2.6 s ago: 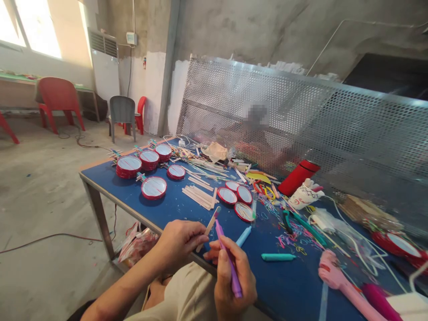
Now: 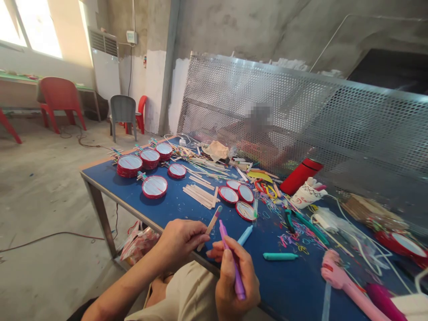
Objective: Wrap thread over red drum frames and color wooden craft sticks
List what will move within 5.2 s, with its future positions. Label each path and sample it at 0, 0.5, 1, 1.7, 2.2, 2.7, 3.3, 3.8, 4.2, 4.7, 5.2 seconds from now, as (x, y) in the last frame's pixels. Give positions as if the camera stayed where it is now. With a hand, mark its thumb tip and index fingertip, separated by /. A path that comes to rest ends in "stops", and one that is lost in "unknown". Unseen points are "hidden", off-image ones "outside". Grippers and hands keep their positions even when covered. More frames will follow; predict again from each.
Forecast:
purple marker: (231, 259) (235, 259) (244, 246) (248, 239) stops
teal green marker: (280, 256) (280, 256) (280, 256) (279, 244) (272, 253) (291, 251) (242, 232) (261, 221) (274, 233) (265, 238) (254, 225)
light blue marker: (244, 237) (244, 237) (244, 237) (244, 237) (244, 237) (244, 237) (244, 237) (244, 237) (244, 237) (244, 237) (242, 226)
left hand: (204, 234)/(205, 240) (204, 234)/(203, 242) (204, 230)/(201, 242) (205, 228)/(201, 238) (204, 228)/(202, 240) (204, 228)/(200, 241) (201, 231)/(199, 243) (202, 227)/(195, 237) (202, 228)/(196, 236) (202, 227)/(196, 238) (201, 229)/(198, 241)
right hand: (227, 251)/(223, 240) (229, 250)/(226, 239) (237, 239)/(237, 230) (284, 259)/(271, 239) (282, 259)/(268, 251) (281, 246)/(280, 242) (247, 229)/(248, 233) (240, 242)/(242, 230) (270, 246)/(262, 235) (274, 259)/(260, 238) (238, 233)/(239, 228)

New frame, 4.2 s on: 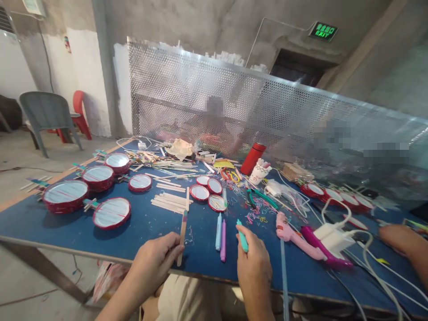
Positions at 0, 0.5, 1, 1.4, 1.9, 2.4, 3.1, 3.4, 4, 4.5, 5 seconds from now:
teal green marker: (243, 237) (238, 239) (231, 250) stops
light blue marker: (219, 232) (219, 232) (216, 225) (205, 229) (215, 236) (283, 286) (203, 271) stops
left hand: (179, 245)/(174, 257) (179, 244)/(175, 258) (179, 246)/(177, 260) (178, 246)/(177, 260) (180, 245)/(176, 259) (179, 245)/(178, 259) (180, 247)/(179, 263) (180, 248)/(181, 261) (181, 248)/(184, 258) stops
right hand: (242, 235)/(234, 226) (247, 243)/(233, 229) (214, 232)/(214, 227) (215, 235)/(209, 228) (206, 244)/(209, 228) (279, 268)/(269, 263) (198, 253)/(197, 245) stops

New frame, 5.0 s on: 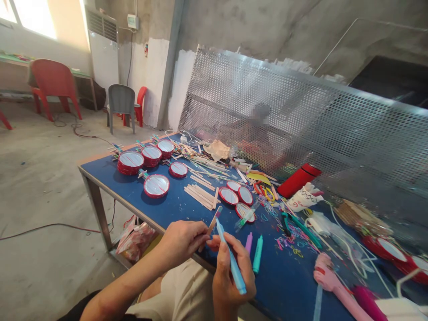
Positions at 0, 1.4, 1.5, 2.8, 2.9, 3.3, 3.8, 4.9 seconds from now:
right hand: (222, 242)/(224, 234) (225, 243)/(224, 236) (222, 243)/(222, 235) (224, 245)/(224, 237) (223, 244)/(222, 236) (224, 244)/(223, 238) (222, 244)/(225, 240) (225, 247)/(227, 242)

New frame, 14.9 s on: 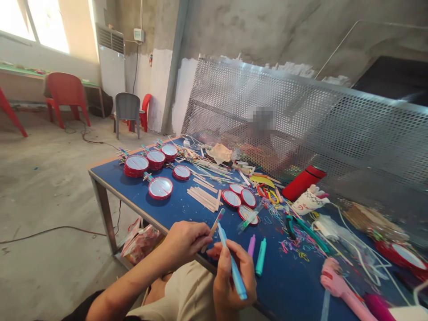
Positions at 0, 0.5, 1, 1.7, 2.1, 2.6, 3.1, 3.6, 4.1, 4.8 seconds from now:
wooden craft stick with colored tip: (214, 228) (214, 228) (213, 228) (208, 218) (207, 219) (210, 223) (207, 224) (208, 223) (205, 228) (205, 225)
light blue marker: (232, 261) (233, 260) (235, 262) (241, 254) (230, 239) (229, 241) (231, 243) (228, 244) (226, 243) (224, 244)
left hand: (207, 236)/(205, 243) (206, 236)/(205, 244) (206, 236)/(204, 244) (207, 225)/(201, 233) (207, 227)/(202, 232) (209, 230)/(203, 236) (208, 230)/(202, 236) (211, 230)/(201, 233) (212, 230)/(201, 234) (215, 230)/(201, 231)
right hand: (224, 248)/(224, 242) (225, 247)/(226, 242) (227, 248)/(228, 243) (231, 241)/(227, 239) (214, 235)/(214, 241) (216, 233)/(217, 237) (217, 234)/(217, 237) (216, 238)/(213, 240) (216, 236)/(214, 239) (217, 240)/(211, 242)

